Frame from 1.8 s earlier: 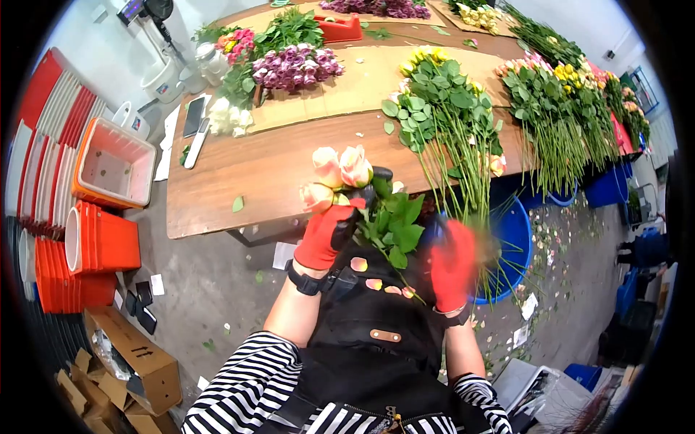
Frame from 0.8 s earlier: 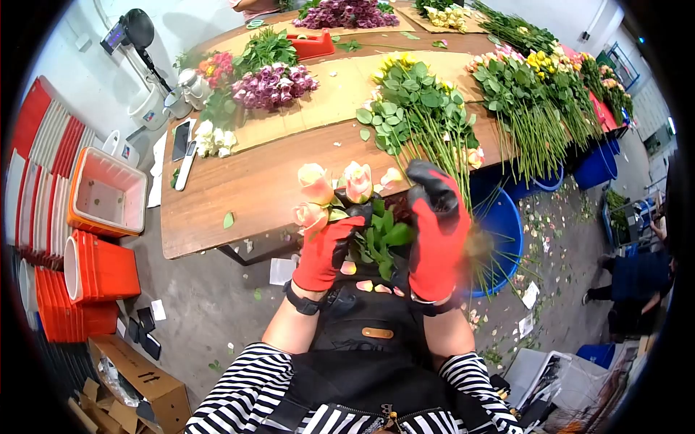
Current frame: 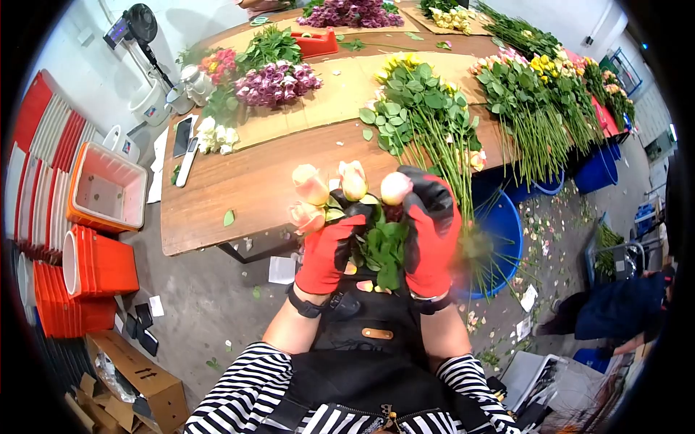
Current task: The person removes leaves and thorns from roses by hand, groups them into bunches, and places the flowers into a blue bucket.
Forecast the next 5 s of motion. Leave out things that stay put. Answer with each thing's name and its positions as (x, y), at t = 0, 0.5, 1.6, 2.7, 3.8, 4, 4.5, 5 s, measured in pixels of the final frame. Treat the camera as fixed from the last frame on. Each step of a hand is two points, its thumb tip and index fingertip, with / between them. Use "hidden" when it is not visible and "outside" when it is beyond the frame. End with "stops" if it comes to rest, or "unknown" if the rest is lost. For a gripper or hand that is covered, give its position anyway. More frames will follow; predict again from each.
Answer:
bunch of peach roses: (350, 214) (352, 218) (352, 217) (323, 203) (335, 198) (348, 207) (359, 216) (360, 216)
left hand: (361, 243)/(355, 224) (363, 219)/(346, 201) (360, 235)/(350, 206) (314, 183)/(324, 173) (340, 221)/(340, 202) (347, 237)/(350, 217) (362, 238)/(366, 224) (367, 247)/(378, 227)
right hand: (406, 202)/(416, 179) (379, 214)/(398, 185) (381, 211)/(390, 180) (413, 185)/(417, 172) (403, 246)/(404, 227) (419, 222)/(424, 192) (410, 210)/(406, 195) (398, 217)/(417, 189)

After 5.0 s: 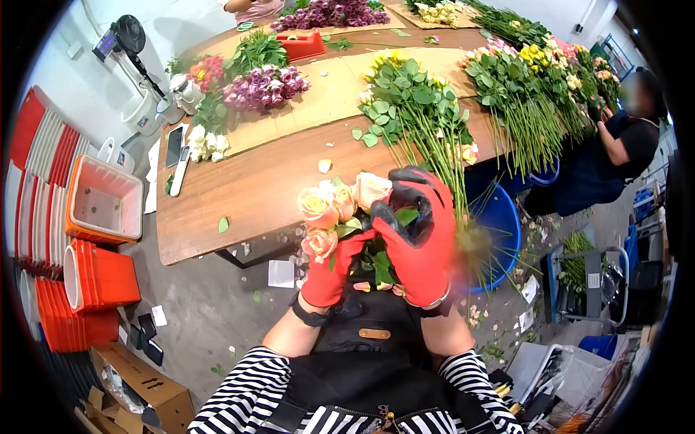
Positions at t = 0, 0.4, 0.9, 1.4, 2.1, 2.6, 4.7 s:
bunch of peach roses: (347, 217) (348, 214) (351, 217) (351, 217) (348, 220) (347, 228) (323, 196)
left hand: (357, 247)/(367, 227) (362, 253)/(359, 227) (364, 254)/(366, 230) (362, 252)/(365, 233) (356, 251)/(365, 234) (352, 254)/(355, 239) (317, 210)/(315, 190)
right hand: (384, 216)/(401, 187) (413, 203)/(415, 183) (403, 210)/(408, 194) (399, 213)/(412, 189) (383, 223)/(397, 191) (417, 196)/(409, 182) (397, 253)/(398, 237)

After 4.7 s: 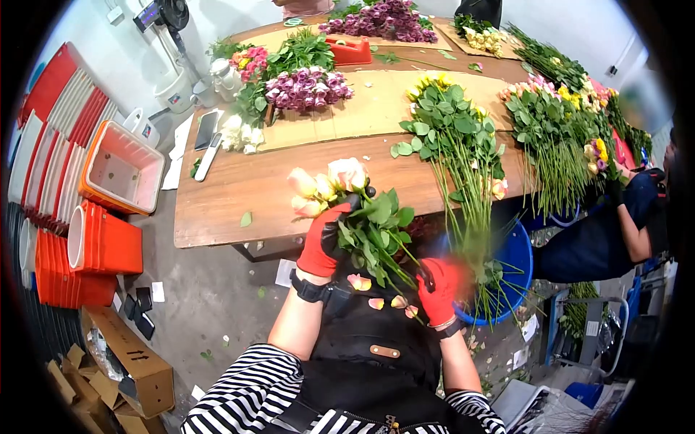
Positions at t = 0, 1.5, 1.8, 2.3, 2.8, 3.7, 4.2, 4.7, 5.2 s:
bunch of peach roses: (358, 212) (380, 236) (382, 238) (378, 231) (378, 231) (367, 227) (370, 232) stops
left hand: (353, 226)/(355, 205) (387, 272)/(401, 259) (398, 272)/(405, 265) (388, 278)/(396, 258) (392, 279)/(399, 262) (396, 281)/(394, 252) (397, 283)/(403, 258) (394, 279)/(404, 254) (387, 270)/(398, 255)
right hand: (418, 278)/(423, 263) (441, 239)/(451, 216) (455, 231)/(445, 218) (437, 249)/(459, 219) (444, 236)/(446, 220) (425, 259)/(448, 246) (431, 249)/(450, 230) (421, 256)/(445, 240) (430, 250)/(448, 224)

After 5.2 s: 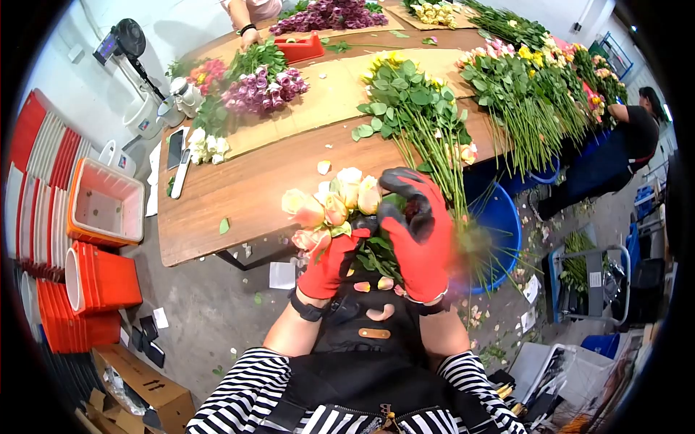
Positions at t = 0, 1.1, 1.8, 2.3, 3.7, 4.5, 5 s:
bunch of peach roses: (342, 217) (292, 213) (504, 90) (497, 98) stops
small bunch of peach roses: hidden hidden hidden hidden (383, 159) (383, 228) (391, 232)
left hand: (354, 247)/(362, 231) (281, 218)/(276, 194) (325, 171)/(344, 161) (327, 194)/(344, 186) (348, 223)/(346, 203) (375, 239)/(369, 217) (389, 247)/(392, 229)
right hand: (384, 217)/(398, 188) (382, 280)/(381, 238) (534, 148)/(545, 139) (434, 169)/(442, 150) (426, 215)/(431, 207) (421, 250)/(432, 225) (407, 236)/(415, 217)

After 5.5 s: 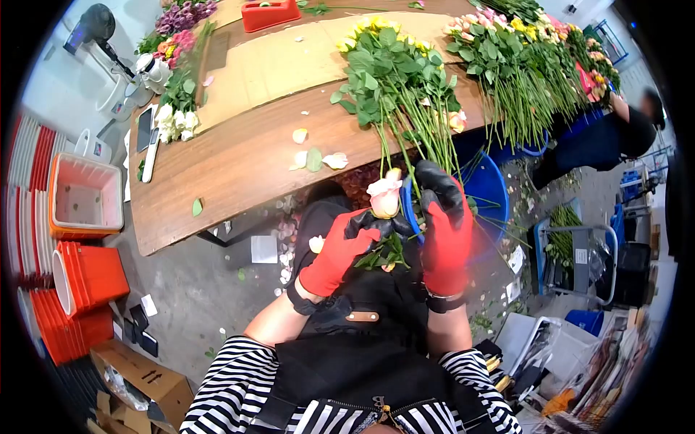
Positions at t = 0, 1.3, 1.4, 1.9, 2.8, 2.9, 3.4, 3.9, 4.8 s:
small bunch of peach roses: (384, 215) (385, 219) (386, 219) (343, 212) (311, 203) (311, 203) (303, 190) (310, 183) (347, 207)
left hand: (374, 233)/(370, 211) (384, 231)/(377, 212) (384, 233)/(375, 212) (348, 225)/(343, 199) (315, 194)/(309, 168) (317, 198)/(309, 170) (302, 177)/(296, 150) (304, 178)/(305, 157) (362, 231)/(358, 200)
right hand: (418, 203)/(422, 184) (408, 211)/(422, 188) (398, 215)/(409, 195) (412, 198)/(433, 176) (432, 144)/(432, 134) (419, 156)/(421, 149) (408, 201)/(411, 183) (406, 240)/(409, 220) (415, 197)/(403, 186)

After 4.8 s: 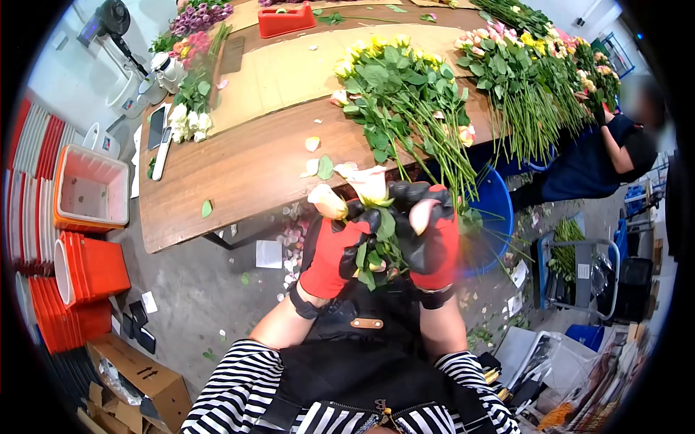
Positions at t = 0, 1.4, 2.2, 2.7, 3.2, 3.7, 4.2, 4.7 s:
small bunch of peach roses: (361, 215) (360, 230) (361, 232) (346, 214) (346, 209) (344, 208) (333, 205) (304, 203)
left hand: (373, 238)/(370, 209) (362, 248)/(365, 210) (362, 248)/(369, 209) (352, 222)/(343, 192) (354, 223)/(344, 199) (358, 216)/(342, 190) (328, 215)/(323, 193) (294, 185)/(301, 169)
right hand: (426, 208)/(415, 196) (420, 188)/(402, 180) (401, 216)/(389, 203) (396, 210)/(410, 183) (393, 203)/(391, 190) (367, 199)/(376, 171) (399, 185)/(385, 178) (400, 177)/(410, 155)

